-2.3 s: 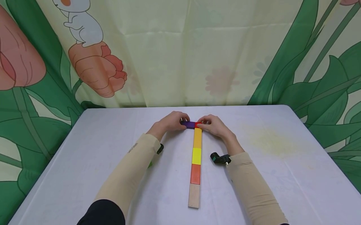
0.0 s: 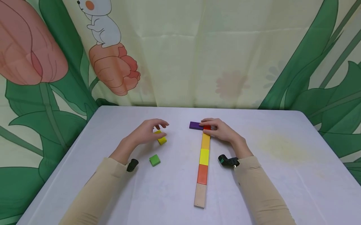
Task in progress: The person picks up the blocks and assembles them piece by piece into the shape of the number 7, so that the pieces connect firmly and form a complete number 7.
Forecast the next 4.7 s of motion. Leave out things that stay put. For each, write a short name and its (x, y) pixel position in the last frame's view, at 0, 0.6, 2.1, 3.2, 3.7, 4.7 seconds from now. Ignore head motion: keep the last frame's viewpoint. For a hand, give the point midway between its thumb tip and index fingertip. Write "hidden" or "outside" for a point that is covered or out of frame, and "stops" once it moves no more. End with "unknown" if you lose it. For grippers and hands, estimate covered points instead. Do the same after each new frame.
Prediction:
left hand: (168, 131) (162, 138) (164, 146) (172, 141) (186, 132) (195, 123)

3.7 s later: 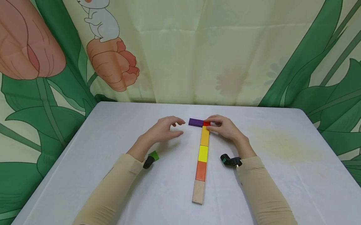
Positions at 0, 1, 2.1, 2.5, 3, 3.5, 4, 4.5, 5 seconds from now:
left hand: (185, 129) (195, 121) (196, 123) (196, 123) (196, 123) (195, 120) (186, 121) (175, 130) (168, 141)
right hand: (208, 125) (207, 126) (207, 126) (207, 126) (207, 126) (206, 124) (203, 122) (200, 122) (200, 124)

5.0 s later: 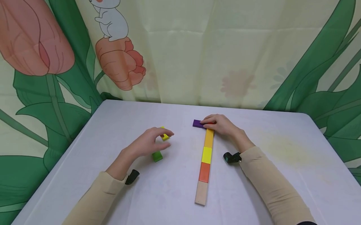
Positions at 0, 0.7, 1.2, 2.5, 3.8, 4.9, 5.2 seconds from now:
yellow rectangular block: (164, 134) (164, 134) (164, 134) (164, 134) (167, 132) (170, 129) (176, 126)
left hand: (173, 141) (169, 149) (169, 151) (159, 159) (171, 135) (171, 131) (176, 127)

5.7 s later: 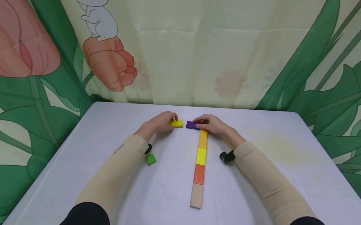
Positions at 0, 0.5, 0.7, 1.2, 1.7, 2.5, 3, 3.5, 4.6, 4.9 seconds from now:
green square block: (151, 159) (151, 159) (151, 159) (151, 159) (151, 159) (151, 159) (151, 159) (151, 159) (150, 154) (153, 146)
left hand: (177, 124) (181, 124) (181, 124) (182, 124) (182, 124) (178, 122) (162, 137) (154, 156) (152, 157) (154, 147)

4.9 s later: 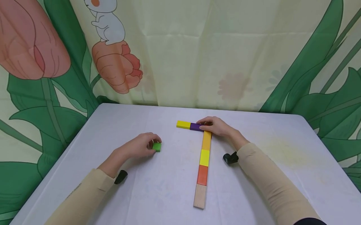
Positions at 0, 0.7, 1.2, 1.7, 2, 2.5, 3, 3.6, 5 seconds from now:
green square block: (157, 147) (167, 126) (171, 124) (173, 124) stops
left hand: (158, 148) (170, 127) (172, 124) (174, 123) stops

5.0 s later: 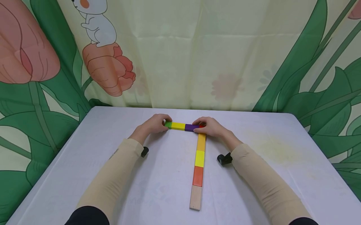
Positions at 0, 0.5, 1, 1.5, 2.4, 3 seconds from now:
left hand: (171, 126) (172, 126) (172, 126) (172, 126) (165, 122) (158, 127)

